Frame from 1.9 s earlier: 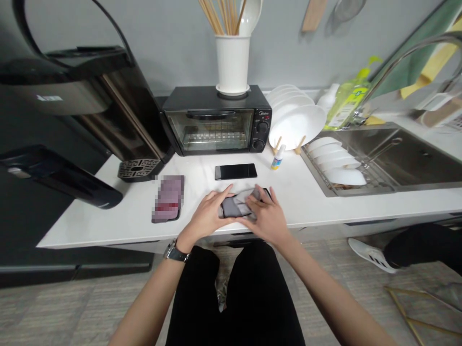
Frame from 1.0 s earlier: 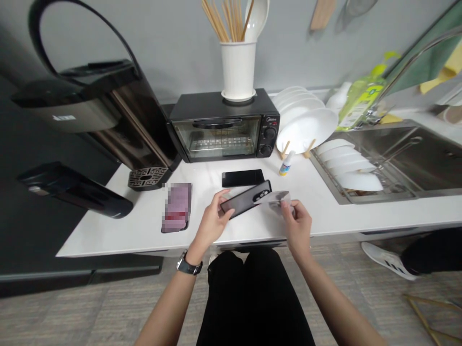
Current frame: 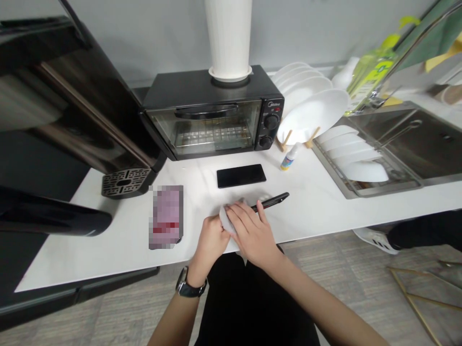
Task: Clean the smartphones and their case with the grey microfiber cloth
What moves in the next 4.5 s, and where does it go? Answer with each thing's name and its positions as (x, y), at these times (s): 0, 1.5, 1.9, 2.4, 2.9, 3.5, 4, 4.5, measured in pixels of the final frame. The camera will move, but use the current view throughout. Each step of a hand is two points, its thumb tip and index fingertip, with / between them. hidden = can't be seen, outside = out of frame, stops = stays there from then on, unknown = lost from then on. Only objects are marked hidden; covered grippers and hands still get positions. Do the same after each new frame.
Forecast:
dark smartphone with oval camera bump: (260, 206) (253, 211) (260, 208) (260, 207) (256, 211) (253, 211) (258, 206) (250, 212)
grey microfiber cloth: (231, 221) (273, 206) (232, 214) (244, 215) (272, 209) (266, 207) (240, 211) (267, 208)
left hand: (228, 223)/(232, 231) (240, 217)/(247, 213) (230, 225)/(235, 229) (235, 218)/(241, 219) (239, 217)/(246, 213) (236, 217)/(243, 214) (227, 219)/(231, 226) (236, 216)/(241, 215)
right hand: (231, 229)/(227, 210) (260, 213)/(270, 199) (215, 251)/(223, 211) (223, 238)/(245, 204) (259, 228)/(275, 199) (260, 226)/(268, 199) (221, 248)/(224, 214) (238, 236)/(258, 202)

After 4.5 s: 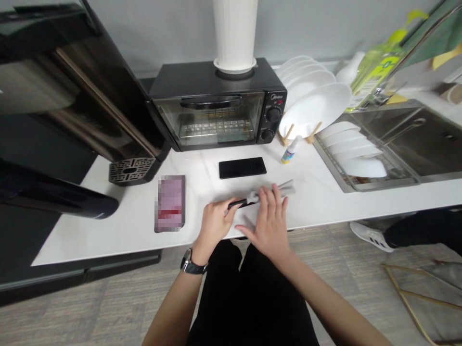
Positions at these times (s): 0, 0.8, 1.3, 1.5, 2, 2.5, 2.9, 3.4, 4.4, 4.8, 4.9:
dark smartphone with oval camera bump: (250, 201) (261, 197) (263, 196) (253, 198) (260, 197) (259, 203) (258, 195) (262, 196) (252, 199) (262, 196) (251, 199)
grey microfiber cloth: (266, 196) (251, 204) (234, 204) (267, 191) (268, 191) (268, 192) (245, 197) (222, 198) (261, 190) (233, 203) (256, 195)
left hand: (236, 204)/(241, 204) (232, 206)/(235, 210) (233, 206)/(233, 216) (240, 202)/(241, 202) (225, 209)/(230, 218) (231, 207)/(241, 207) (232, 205)/(236, 209) (228, 207)/(231, 217) (239, 202)/(242, 204) (231, 204)/(236, 209) (237, 202)/(240, 203)
right hand: (237, 222)/(258, 191) (230, 230)/(242, 198) (234, 198)/(241, 201) (270, 182)/(270, 188) (221, 204)/(227, 204) (252, 196)/(249, 199) (247, 196)/(250, 196) (222, 206)/(221, 196) (264, 185)/(260, 193) (234, 205)/(236, 194) (256, 193)/(258, 192)

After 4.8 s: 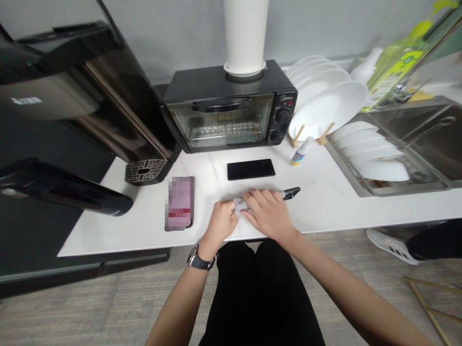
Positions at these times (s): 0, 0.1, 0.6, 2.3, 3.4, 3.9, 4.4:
dark smartphone with oval camera bump: (271, 198) (259, 201) (272, 197) (269, 198) (259, 203) (259, 202) (271, 198)
grey microfiber cloth: (241, 205) (264, 197) (237, 202) (250, 193) (269, 198) (271, 199) (246, 205)
left hand: (239, 206)/(244, 211) (245, 203)/(248, 205) (239, 206)/(239, 215) (237, 210)/(242, 211) (245, 206)/(253, 203) (245, 205)/(251, 203) (238, 208)/(242, 213)
right hand: (242, 207)/(244, 196) (264, 195)/(266, 194) (237, 205)/(234, 193) (224, 214)/(219, 193) (261, 204)/(264, 196) (265, 204)/(270, 198) (237, 218)/(244, 194)

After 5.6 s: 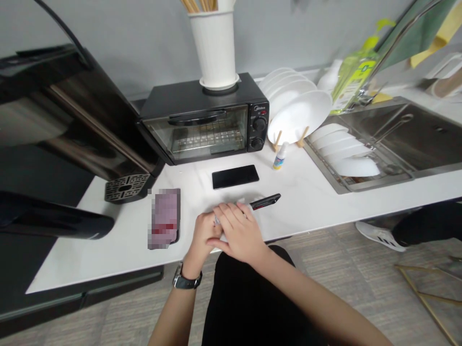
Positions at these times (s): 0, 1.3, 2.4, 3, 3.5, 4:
grey microfiber cloth: (235, 211) (245, 203) (240, 205) (239, 206) (239, 208) (266, 200)
left hand: (222, 218)/(226, 224) (224, 218)/(225, 226) (225, 213)/(223, 225) (222, 218)/(227, 222) (223, 217)/(230, 218) (249, 196)/(245, 191)
right hand: (207, 239)/(216, 209) (203, 236)/(213, 209) (203, 235)/(208, 207) (210, 225)/(206, 207) (225, 219)/(221, 205) (259, 205)/(254, 205)

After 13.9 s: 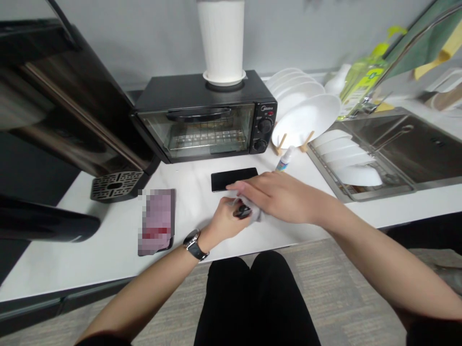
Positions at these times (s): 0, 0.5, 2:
right hand: (232, 189)/(234, 202) (219, 191)/(230, 204) (211, 211)/(232, 208)

